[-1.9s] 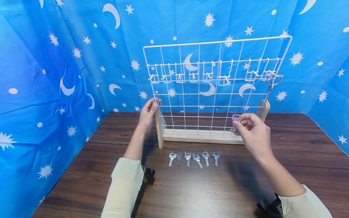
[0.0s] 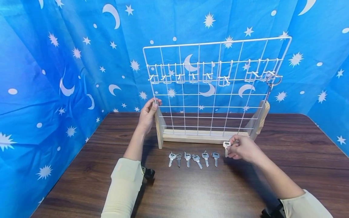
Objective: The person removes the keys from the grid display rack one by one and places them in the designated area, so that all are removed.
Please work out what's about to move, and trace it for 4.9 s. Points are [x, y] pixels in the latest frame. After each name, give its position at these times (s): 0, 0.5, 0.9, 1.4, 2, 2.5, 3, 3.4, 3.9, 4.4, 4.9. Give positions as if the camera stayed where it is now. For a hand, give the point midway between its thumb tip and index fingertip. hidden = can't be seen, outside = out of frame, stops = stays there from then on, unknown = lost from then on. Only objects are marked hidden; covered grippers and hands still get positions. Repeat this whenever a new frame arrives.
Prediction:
silver key with ring: [226, 148] [225, 155] [225, 156] stops
right hand: [230, 148] [230, 154] [229, 156] [229, 158] [230, 159] [231, 159] [239, 150] [257, 132] [267, 114] [268, 101] [264, 97]

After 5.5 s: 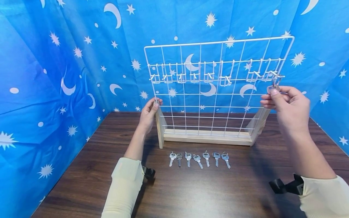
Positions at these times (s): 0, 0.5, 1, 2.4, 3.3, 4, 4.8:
silver key with large ring: [274, 91] [277, 91] [280, 89] [269, 107] [257, 123] [248, 135] [245, 144]
right hand: [272, 89] [276, 90] [278, 86] [269, 106] [257, 121] [250, 131] [245, 140]

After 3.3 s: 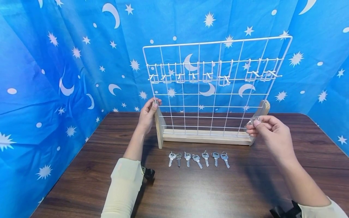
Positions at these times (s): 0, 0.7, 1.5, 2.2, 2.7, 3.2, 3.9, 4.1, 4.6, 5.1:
silver key with large ring: [256, 123] [247, 135] [244, 144] [240, 149] [237, 152] [235, 155] [236, 157] stops
right hand: [255, 121] [248, 131] [244, 139] [240, 146] [240, 151] [239, 152] [239, 157] stops

